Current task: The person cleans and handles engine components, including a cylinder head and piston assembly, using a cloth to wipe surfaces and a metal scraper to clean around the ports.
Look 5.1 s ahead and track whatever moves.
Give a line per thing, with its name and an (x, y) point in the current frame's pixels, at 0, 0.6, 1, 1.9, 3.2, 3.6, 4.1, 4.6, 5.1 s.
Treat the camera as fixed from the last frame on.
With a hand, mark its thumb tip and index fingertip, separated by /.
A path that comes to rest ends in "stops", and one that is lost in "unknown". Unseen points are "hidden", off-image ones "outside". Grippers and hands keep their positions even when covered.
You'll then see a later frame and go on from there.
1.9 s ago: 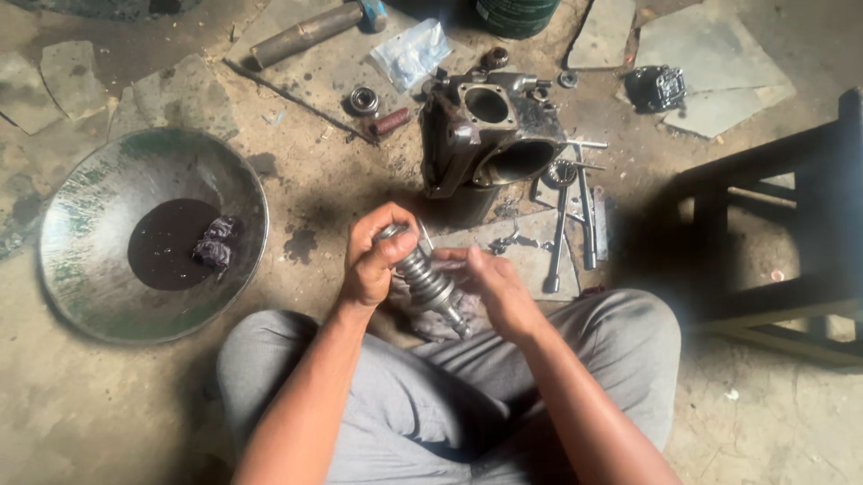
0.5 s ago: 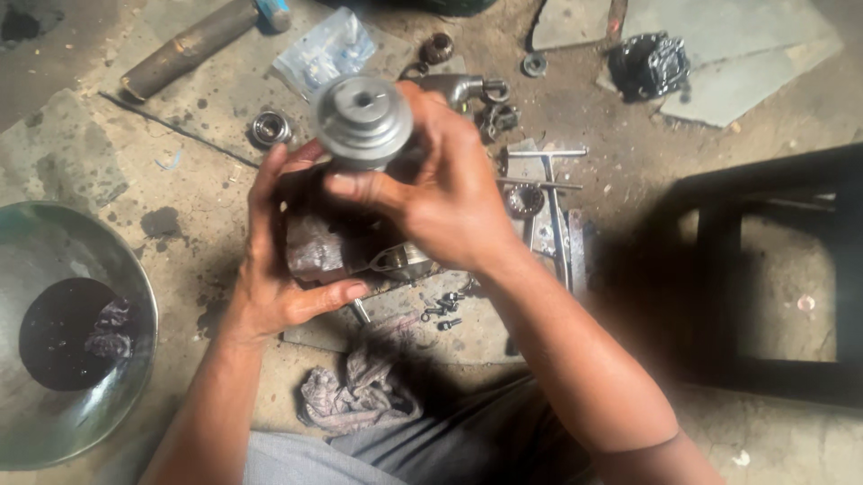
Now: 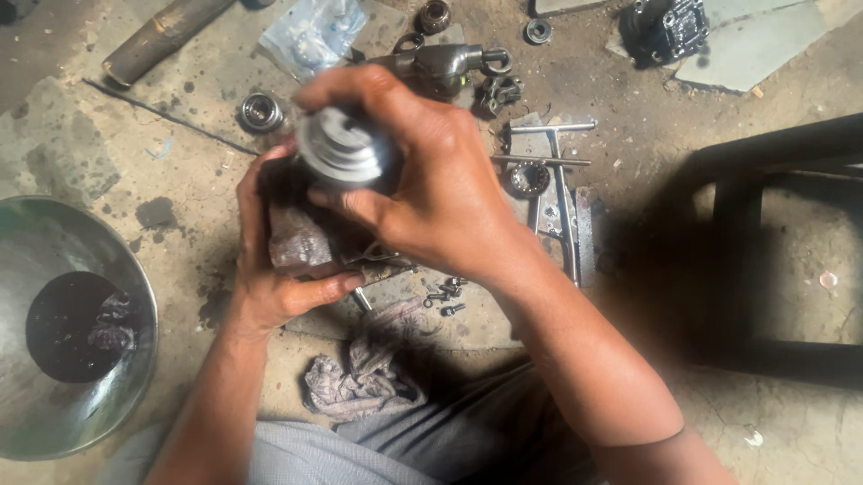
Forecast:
steel worm shaft: (344, 148) (355, 157) (338, 179) (329, 213) (324, 176) (330, 164) (339, 188) (329, 173) (327, 176)
dark cast metal housing: (344, 226) (347, 219) (331, 238) (325, 269) (356, 224) (364, 214) (350, 249) (361, 251) (368, 243)
left hand: (356, 284)/(278, 153) (348, 283)/(278, 156) (344, 300)/(271, 162) (371, 300)/(258, 176) (344, 270)/(296, 168) (346, 263)/(301, 164) (359, 268)/(315, 165) (351, 265)/(304, 175) (349, 263)/(306, 163)
right hand: (306, 194)/(304, 97) (340, 181)/(322, 114) (335, 210)/(307, 142) (326, 264)/(322, 156) (463, 163)/(470, 138) (470, 161)/(469, 143) (362, 195)/(378, 89) (340, 201)/(346, 168) (342, 195)/(346, 166)

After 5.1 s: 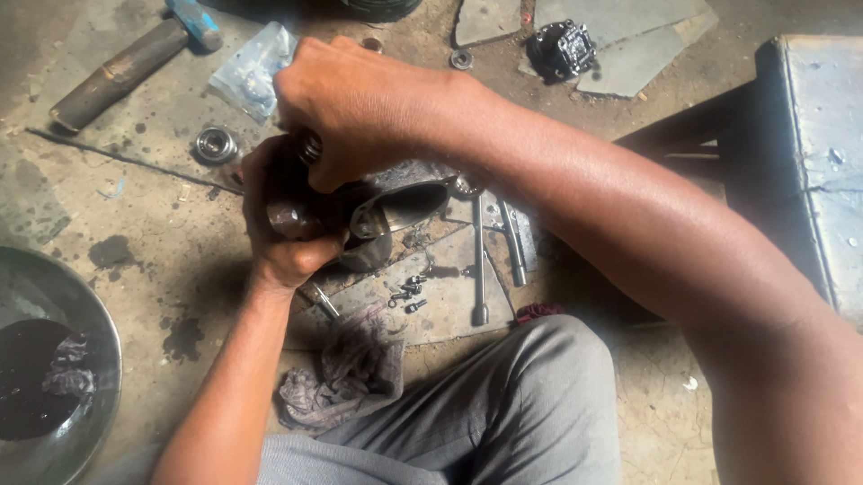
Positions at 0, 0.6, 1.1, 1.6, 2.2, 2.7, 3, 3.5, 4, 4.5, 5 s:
steel worm shaft: (310, 148) (322, 150) (321, 152) (322, 150) (322, 158) (322, 164) (325, 166) (315, 168) (320, 172) (324, 189) (324, 189)
dark cast metal housing: (353, 195) (352, 203) (354, 204) (358, 191) (361, 187) (368, 174) (367, 173) (362, 173) (366, 174) (362, 191) (367, 204)
left hand: (332, 231)/(288, 144) (334, 232)/(294, 152) (335, 232)/(293, 152) (337, 232)/(290, 153) (344, 229)/(293, 151) (337, 229)/(290, 141) (338, 231)/(292, 143) (334, 228)/(282, 144) (351, 241)/(273, 134) (357, 260)/(250, 145) (317, 366)/(314, 330)
right hand: (324, 164)/(326, 139) (337, 165)/(329, 139) (330, 168)/(325, 138) (343, 174)/(317, 152) (325, 127)/(330, 118) (469, 132)/(460, 128) (458, 144)/(437, 140) (452, 134)/(427, 130) (468, 134)/(430, 127) (524, 171)/(525, 164) (398, 383)/(403, 354)

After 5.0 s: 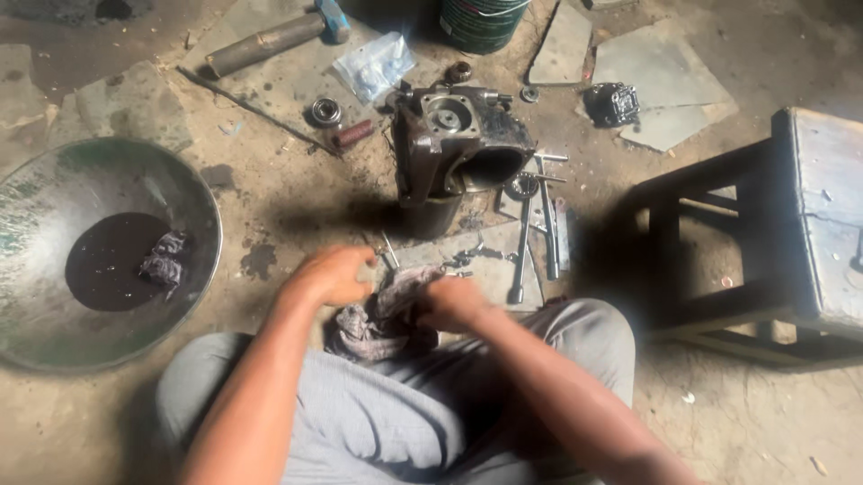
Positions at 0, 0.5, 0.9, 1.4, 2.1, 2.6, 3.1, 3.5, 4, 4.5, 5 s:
grey cloth rag: (384, 317) (389, 286) (375, 286) (277, 232) (316, 271) (335, 253) (306, 266) (345, 301) (339, 290) (340, 288) (352, 293)
caged bearing: (522, 185) (522, 185) (522, 185) (522, 185) (522, 185) (534, 173) (550, 163) (417, 250) (403, 232) (418, 243) (414, 231)
left hand: (370, 279)/(372, 254) (354, 281)/(372, 265) (332, 271)/(354, 258) (329, 235)/(309, 199) (347, 222)/(370, 194) (347, 172)/(394, 178) (310, 189)/(345, 181) (338, 231)/(348, 219) (373, 229)/(394, 223) (374, 220)/(389, 221) (406, 257)/(410, 236)
right hand: (425, 319)/(431, 301) (425, 228)/(425, 217) (445, 247)/(419, 232) (359, 268)/(353, 239) (519, 203)/(516, 198) (531, 170)/(531, 168) (557, 172)/(557, 158) (425, 237)/(420, 235) (411, 239)/(408, 227) (432, 243)/(433, 228) (420, 241)/(421, 225)

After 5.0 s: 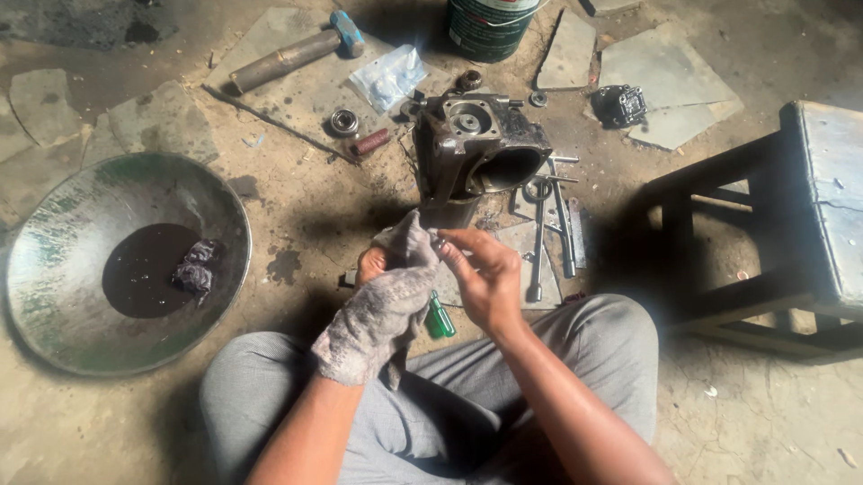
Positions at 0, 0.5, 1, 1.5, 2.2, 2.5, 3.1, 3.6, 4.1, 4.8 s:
grey cloth rag: (382, 303) (367, 296) (374, 298) (373, 302) (353, 296) (388, 298) (395, 270) (396, 299) (401, 284) (393, 229)
caged bearing: (436, 242) (425, 257) (426, 240) (435, 244) (510, 155) (488, 117) (469, 118) stops
left hand: (433, 266)/(435, 247) (393, 237)/(409, 246) (393, 221)/(422, 247) (411, 233)/(426, 253) (390, 217)/(400, 233) (412, 290)/(408, 291) (412, 301)/(405, 305) (404, 282)/(393, 281) (383, 250)/(384, 242) (327, 225)/(351, 199)
right hand: (442, 252)/(441, 236) (440, 251)/(437, 243) (430, 261)/(435, 250) (445, 256)/(448, 231) (524, 152)/(527, 134) (506, 105)/(505, 87) (473, 123)/(488, 91) (650, 105)/(646, 93) (535, 196)/(539, 183) (537, 215)/(541, 193)

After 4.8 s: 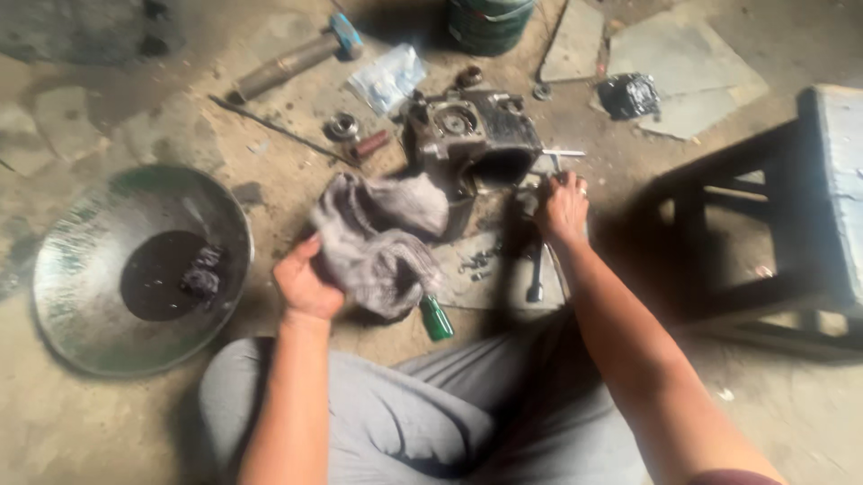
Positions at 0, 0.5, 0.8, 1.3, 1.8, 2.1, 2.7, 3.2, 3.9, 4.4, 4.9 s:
grey cloth rag: (378, 242) (345, 259) (370, 266) (372, 277) (371, 278) (375, 270) (382, 295) (394, 282) (413, 300) (408, 328) (415, 324)
steel bearing race ring: (539, 199) (489, 259) (408, 250) (381, 243) (359, 254) (452, 223) (375, 240) (338, 228) (381, 238) (377, 234) (408, 254)
left hand: (309, 242)/(336, 213) (338, 251)/(330, 196) (365, 251)/(364, 212) (351, 266)/(376, 233) (347, 248)/(358, 233) (334, 244)/(347, 237) (371, 248)/(383, 250) (351, 242)/(356, 243) (380, 248)/(382, 246) (366, 240)/(376, 234) (414, 279)/(409, 257)
right hand: (543, 214)/(547, 191) (516, 258)/(507, 255) (426, 247)/(424, 245) (400, 242)/(391, 231) (397, 250)/(386, 258) (475, 239)/(468, 232) (413, 253)/(402, 242) (418, 263)/(425, 229) (412, 249)/(411, 262) (407, 278)/(414, 265) (429, 261)/(416, 264)

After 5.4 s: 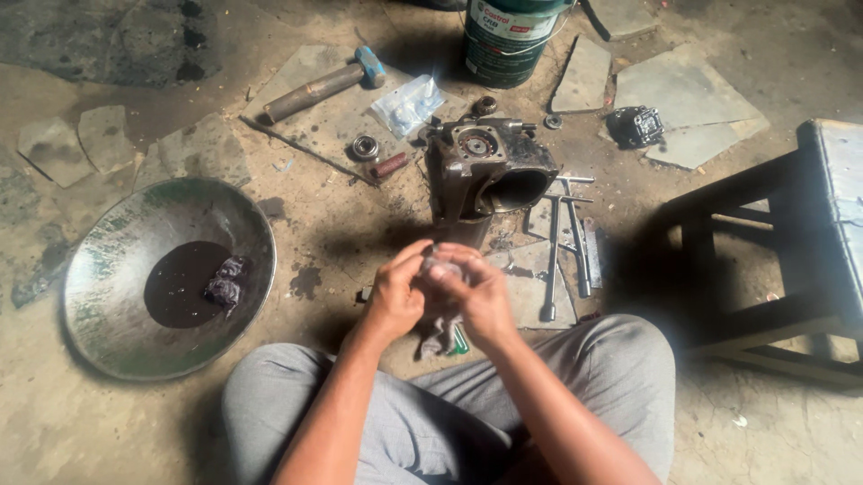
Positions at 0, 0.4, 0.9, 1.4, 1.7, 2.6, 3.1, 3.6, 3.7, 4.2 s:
grey cloth rag: (438, 307) (450, 299) (438, 314) (448, 311) (452, 315) (447, 314) (457, 326) (390, 344) (401, 342) (401, 342)
steel bearing race ring: (431, 265) (450, 264) (449, 267) (447, 271) (454, 272) (446, 260) (457, 271) (364, 229) (367, 230) (367, 241)
left hand: (417, 278)/(429, 250) (443, 289)/(440, 279) (428, 277)/(434, 245) (438, 284)/(442, 257) (449, 290)/(451, 256) (439, 265)/(442, 269) (458, 281)/(454, 261) (352, 225)/(360, 229) (354, 225)/(362, 234) (345, 226)/(365, 238)
right hand: (447, 263)/(443, 255) (462, 244)/(457, 245) (446, 266)/(446, 247) (449, 269)/(448, 264) (470, 259)/(471, 249) (462, 265)/(459, 255) (467, 273)/(465, 266) (403, 348)/(399, 335) (436, 319)/(435, 312) (612, 222)/(619, 217)

